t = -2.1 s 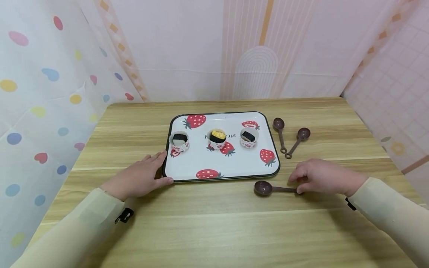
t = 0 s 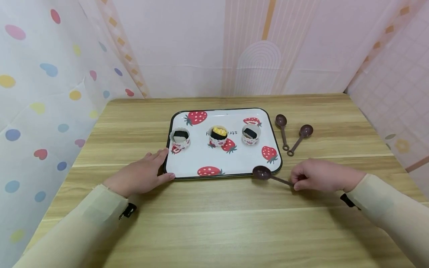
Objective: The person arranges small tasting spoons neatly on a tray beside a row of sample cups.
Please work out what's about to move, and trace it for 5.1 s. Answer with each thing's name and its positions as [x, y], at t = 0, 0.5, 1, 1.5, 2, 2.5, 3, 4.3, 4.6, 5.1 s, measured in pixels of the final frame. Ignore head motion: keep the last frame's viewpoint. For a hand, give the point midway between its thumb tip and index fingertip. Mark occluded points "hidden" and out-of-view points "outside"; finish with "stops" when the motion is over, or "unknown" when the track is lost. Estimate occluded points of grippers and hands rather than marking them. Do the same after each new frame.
brown plastic spoon: [273, 177] [260, 152] [237, 142] [220, 137] [206, 138] [202, 139] [201, 140] [198, 145] stops
right hand: [284, 187] [263, 172] [238, 163] [217, 159] [204, 160] [200, 161] [199, 161] [198, 161] [197, 162] [194, 162]

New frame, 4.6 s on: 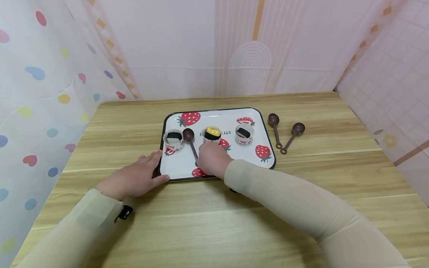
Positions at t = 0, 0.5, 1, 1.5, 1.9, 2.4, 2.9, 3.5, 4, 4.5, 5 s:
right hand: [191, 163] [188, 163] [187, 164] [192, 153] [220, 129] [256, 116] [269, 117] [274, 124] [275, 129] [276, 136] [275, 145]

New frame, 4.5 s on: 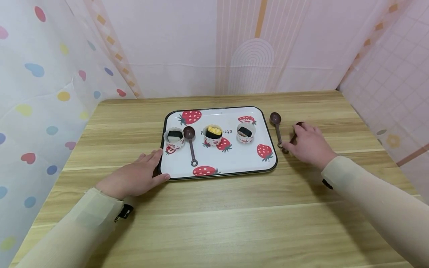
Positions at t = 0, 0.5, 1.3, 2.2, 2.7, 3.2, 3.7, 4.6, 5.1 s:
right hand: [277, 135] [277, 144] [279, 147] [285, 145] stops

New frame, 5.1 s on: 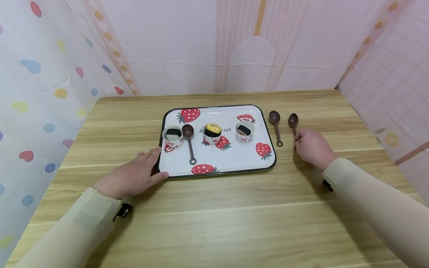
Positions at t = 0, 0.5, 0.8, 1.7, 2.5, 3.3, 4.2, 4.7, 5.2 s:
brown plastic spoon: [294, 131] [293, 130] [293, 129] [289, 128] [287, 121] [286, 113] [278, 114] [270, 114] [265, 114]
right hand: [285, 143] [285, 141] [285, 139] [284, 135] [281, 135] [276, 135] [267, 134] [261, 134] [258, 135]

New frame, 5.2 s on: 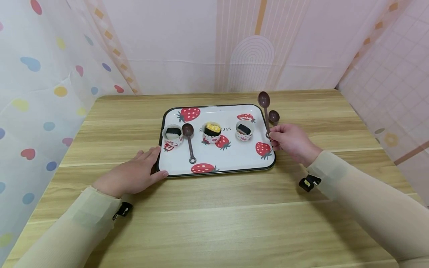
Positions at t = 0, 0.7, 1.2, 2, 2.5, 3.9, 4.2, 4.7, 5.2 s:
brown plastic spoon: [265, 113] [263, 116] [261, 117] [260, 117] [258, 117] [246, 118] [238, 119] [222, 124] [209, 130]
right hand: [258, 135] [256, 137] [256, 138] [255, 138] [254, 138] [243, 139] [236, 139] [221, 143] [209, 149]

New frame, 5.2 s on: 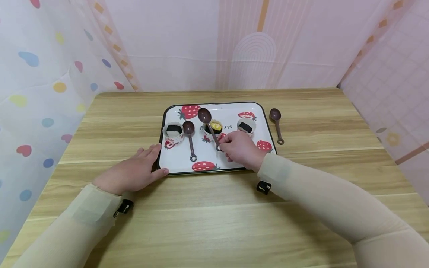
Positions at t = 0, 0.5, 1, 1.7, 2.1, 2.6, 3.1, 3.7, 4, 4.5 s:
brown plastic spoon: [210, 128] [206, 130] [200, 134] [205, 126] [217, 121] [229, 124] [229, 133] stops
right hand: [210, 147] [205, 148] [200, 151] [203, 144] [211, 140] [222, 143] [222, 149] [223, 155] [225, 151] [258, 129]

